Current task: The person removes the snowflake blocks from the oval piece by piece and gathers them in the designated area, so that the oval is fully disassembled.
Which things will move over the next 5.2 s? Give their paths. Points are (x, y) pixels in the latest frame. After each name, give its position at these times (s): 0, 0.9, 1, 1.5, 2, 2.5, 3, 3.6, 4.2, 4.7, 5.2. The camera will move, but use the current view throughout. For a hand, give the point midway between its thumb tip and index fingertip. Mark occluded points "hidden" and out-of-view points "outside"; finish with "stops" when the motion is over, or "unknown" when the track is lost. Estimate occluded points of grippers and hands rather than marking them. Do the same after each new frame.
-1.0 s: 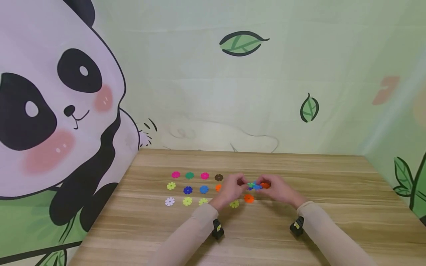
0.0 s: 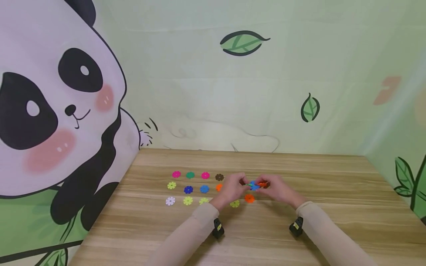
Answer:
light green snowflake block: (248, 185) (247, 184) (247, 184) (241, 184) (240, 192) (244, 202) (247, 211) stops
left hand: (244, 182) (243, 182) (243, 181) (238, 181) (237, 187) (240, 198) (243, 206) (241, 206) (239, 193) (240, 182) (244, 183)

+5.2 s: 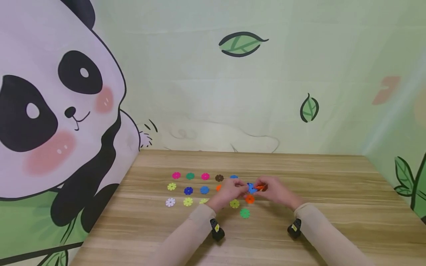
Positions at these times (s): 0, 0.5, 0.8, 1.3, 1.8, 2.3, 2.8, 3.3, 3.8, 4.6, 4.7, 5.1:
light blue snowflake block: (252, 189) (249, 190) (249, 190) (248, 191) (248, 191) (248, 190) (245, 189) (237, 192) (227, 209) (226, 218) stops
orange snowflake block: (260, 188) (256, 188) (255, 188) (256, 190) (256, 190) (256, 190) (257, 189) (261, 188) (264, 188) (268, 187) stops
left hand: (244, 183) (241, 183) (243, 183) (243, 185) (244, 184) (243, 184) (240, 182) (233, 187) (225, 202) (223, 210) stops
right hand: (248, 187) (248, 186) (249, 186) (249, 186) (250, 187) (249, 186) (250, 186) (253, 186) (255, 186) (260, 186) stops

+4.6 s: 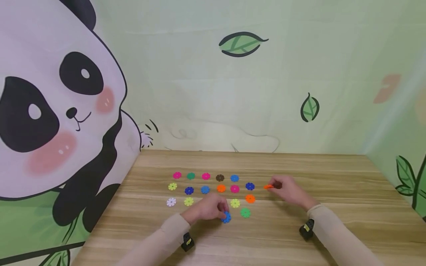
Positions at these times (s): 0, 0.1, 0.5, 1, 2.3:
left hand: (224, 209) (224, 209) (225, 209) (226, 210) (224, 196)

